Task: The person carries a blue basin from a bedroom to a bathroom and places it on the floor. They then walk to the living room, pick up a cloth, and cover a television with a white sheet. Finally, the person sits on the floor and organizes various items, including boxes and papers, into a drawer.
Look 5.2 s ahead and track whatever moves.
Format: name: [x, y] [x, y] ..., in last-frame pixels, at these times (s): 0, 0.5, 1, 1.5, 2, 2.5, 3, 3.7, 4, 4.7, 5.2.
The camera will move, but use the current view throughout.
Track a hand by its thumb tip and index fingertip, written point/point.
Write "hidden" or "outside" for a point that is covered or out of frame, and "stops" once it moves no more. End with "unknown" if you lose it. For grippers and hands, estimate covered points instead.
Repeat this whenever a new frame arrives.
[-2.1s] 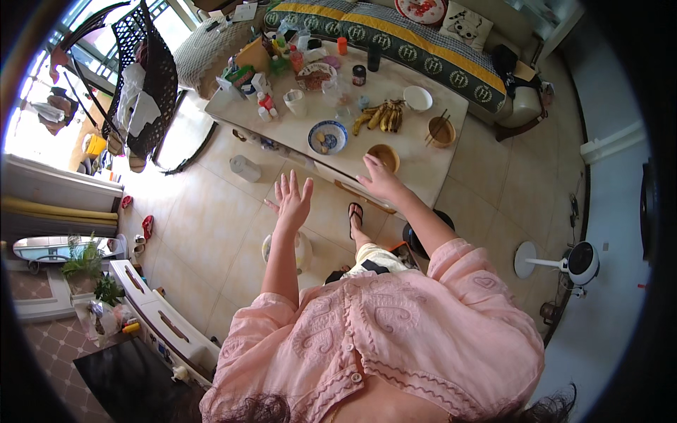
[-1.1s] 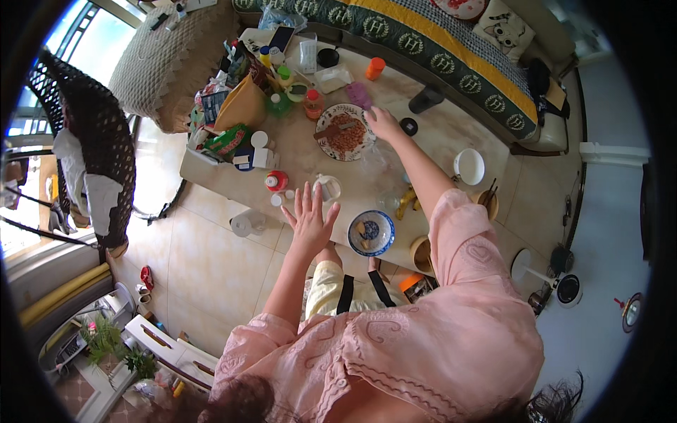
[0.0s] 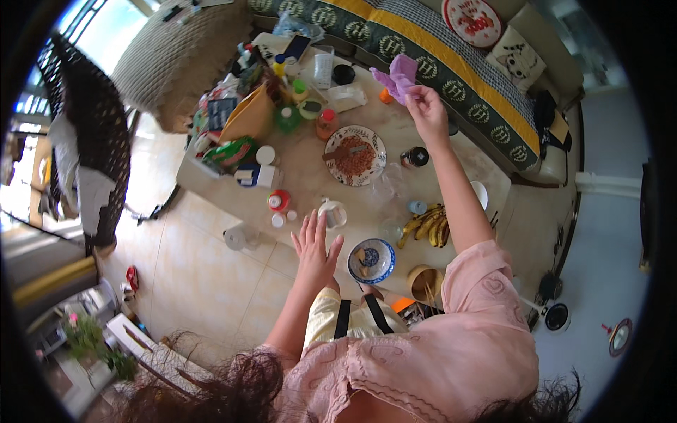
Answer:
purple cloth: [398, 78] [287, 308] [288, 403] [264, 394] [229, 373] [164, 334] [119, 332] [71, 276] [62, 259] [56, 209] [68, 130]
left hand: [341, 240]/[322, 214] [275, 311]/[271, 294] [270, 401]/[270, 393] [266, 411]/[256, 403] [216, 372]/[218, 369] [162, 343]/[165, 339] [116, 338]/[120, 334] [70, 288]/[73, 284] [63, 267]/[65, 262] [53, 213]/[57, 207] [60, 191]/[65, 187]
right hand: [408, 98]/[412, 90] [297, 312]/[283, 296] [290, 411]/[273, 403] [249, 394]/[249, 390] [211, 381]/[209, 362] [143, 327]/[145, 323] [94, 315]/[107, 316] [62, 264]/[63, 266] [54, 245]/[55, 245] [53, 190]/[51, 186] [63, 114]/[65, 109]

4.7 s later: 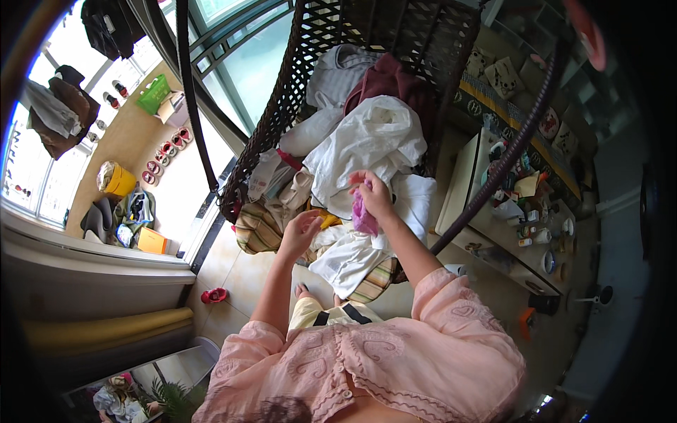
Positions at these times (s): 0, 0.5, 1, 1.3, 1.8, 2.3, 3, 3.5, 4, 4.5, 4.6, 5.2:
purple cloth: [364, 214] [349, 121] [341, 91] [346, 82] [348, 48] [257, 175] [159, 415] outside [295, 422] outside outside outside
white textured sheet: [338, 74] [338, 74] [336, 72] [326, 80] [260, 36] [205, 264] outside outside outside outside outside outside
left hand: [320, 220]/[319, 214] [297, 194]/[300, 193] [273, 190]/[277, 189] [275, 181]/[279, 180] [223, 137]/[232, 129] [159, 295]/[158, 288] [163, 421]/[134, 417] unknown
right hand: [361, 184]/[353, 176] [338, 95]/[340, 91] [329, 77]/[336, 70] [340, 59]/[349, 62] outside [189, 154]/[191, 142] outside/[123, 417] outside outside outside outside outside

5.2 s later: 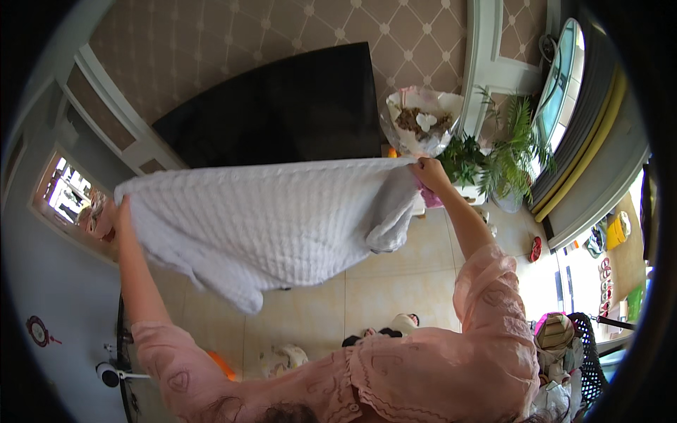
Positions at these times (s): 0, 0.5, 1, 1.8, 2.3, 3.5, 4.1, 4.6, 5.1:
purple cloth: [429, 196] [410, 102] [384, 49] [370, 35] [388, 50] [299, 49] [216, 82] [207, 86] [207, 92]
white textured sheet: [275, 220] [269, 154] [267, 117] [278, 89] [304, 129] [266, 127] [226, 118] [211, 120] [211, 128]
left hand: [127, 193]/[122, 191] [114, 183]/[115, 188] [125, 143]/[122, 147] [153, 92]/[144, 90] [185, 102]/[176, 101] [183, 104]/[173, 105] [176, 108]/[170, 104] [164, 120]/[164, 123] [152, 128]/[152, 131]
right hand: [413, 163]/[420, 168] [389, 71]/[393, 72] [361, 27]/[369, 26] [350, 18]/[356, 15] [369, 37]/[375, 33] [282, 45]/[284, 44] [192, 103]/[194, 99] [188, 108]/[190, 106] [189, 108]/[191, 105]

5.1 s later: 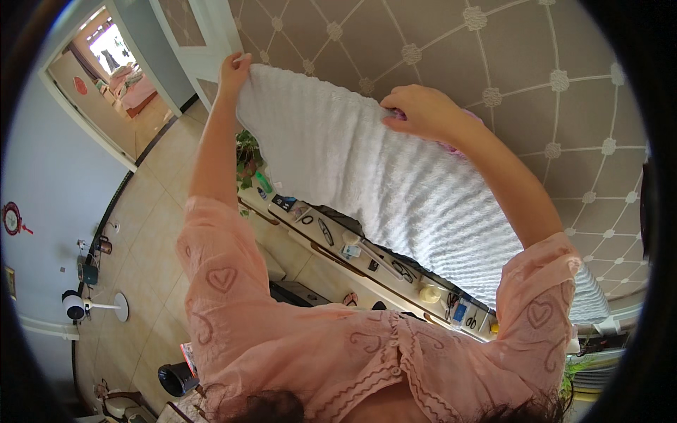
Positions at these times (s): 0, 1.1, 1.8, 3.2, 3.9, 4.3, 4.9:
purple cloth: [461, 137] [523, 147] [588, 324] [586, 301] [589, 285] [593, 278] [599, 275]
white textured sheet: [391, 180] [435, 216] [538, 283] [523, 276] [540, 258] [561, 243] [567, 246]
left hand: [248, 57]/[243, 58] [316, 47]/[318, 40] [550, 214]/[538, 202] [553, 208]/[522, 195] [522, 205]/[522, 199] [530, 226]/[535, 214] [565, 224]/[525, 216]
right hand: [390, 119]/[391, 110] [462, 123]/[459, 117] [608, 293]/[612, 288] [589, 274]/[587, 272] [580, 270]/[579, 265] [584, 285]/[589, 277] [592, 281]/[585, 267]

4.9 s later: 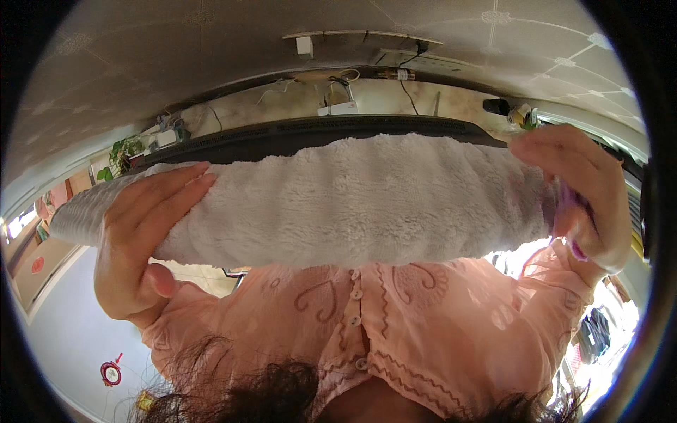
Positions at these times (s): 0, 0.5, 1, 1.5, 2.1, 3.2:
purple cloth: [569, 211] [569, 200] [566, 189] [611, 213] [587, 188] [501, 174]
white textured sheet: [344, 203] [346, 181] [363, 146] [453, 176] [436, 144] [282, 227]
left hand: [174, 295]/[197, 185] [197, 169]/[208, 158] [173, 163]/[181, 154] [350, 201]/[394, 184] [472, 142]/[468, 139] [109, 213]/[102, 205]
right hand: [537, 232]/[528, 158] [512, 164]/[509, 149] [510, 136]/[506, 123] [635, 174]/[636, 164] [610, 160]/[608, 152] [484, 121]/[494, 70]

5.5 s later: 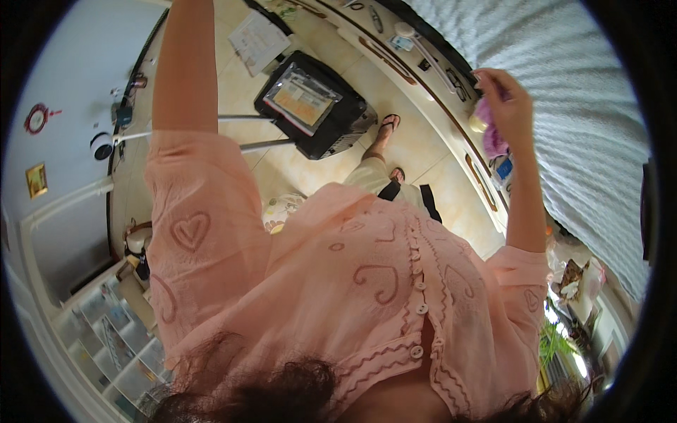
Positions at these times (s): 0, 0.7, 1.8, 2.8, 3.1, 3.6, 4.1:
purple cloth: [491, 129] [308, 174] [259, 214] [191, 195] [172, 174] [150, 131] [138, 89]
black rolling suitcase: [314, 106] [324, 89] [303, 108] [245, 121] [232, 108] [220, 82] [222, 52]
left hand: outside [196, 130]/[193, 123] [211, 206]/[200, 196] [155, 195]/[152, 190] [140, 174]/[136, 169] [124, 130]/[121, 124] [120, 80]/[119, 75]
right hand: [481, 77]/[478, 70] [267, 154]/[269, 133] [232, 199]/[225, 187] [169, 191]/[166, 184] [153, 171]/[153, 164] [134, 126]/[135, 121] [127, 80]/[128, 76]

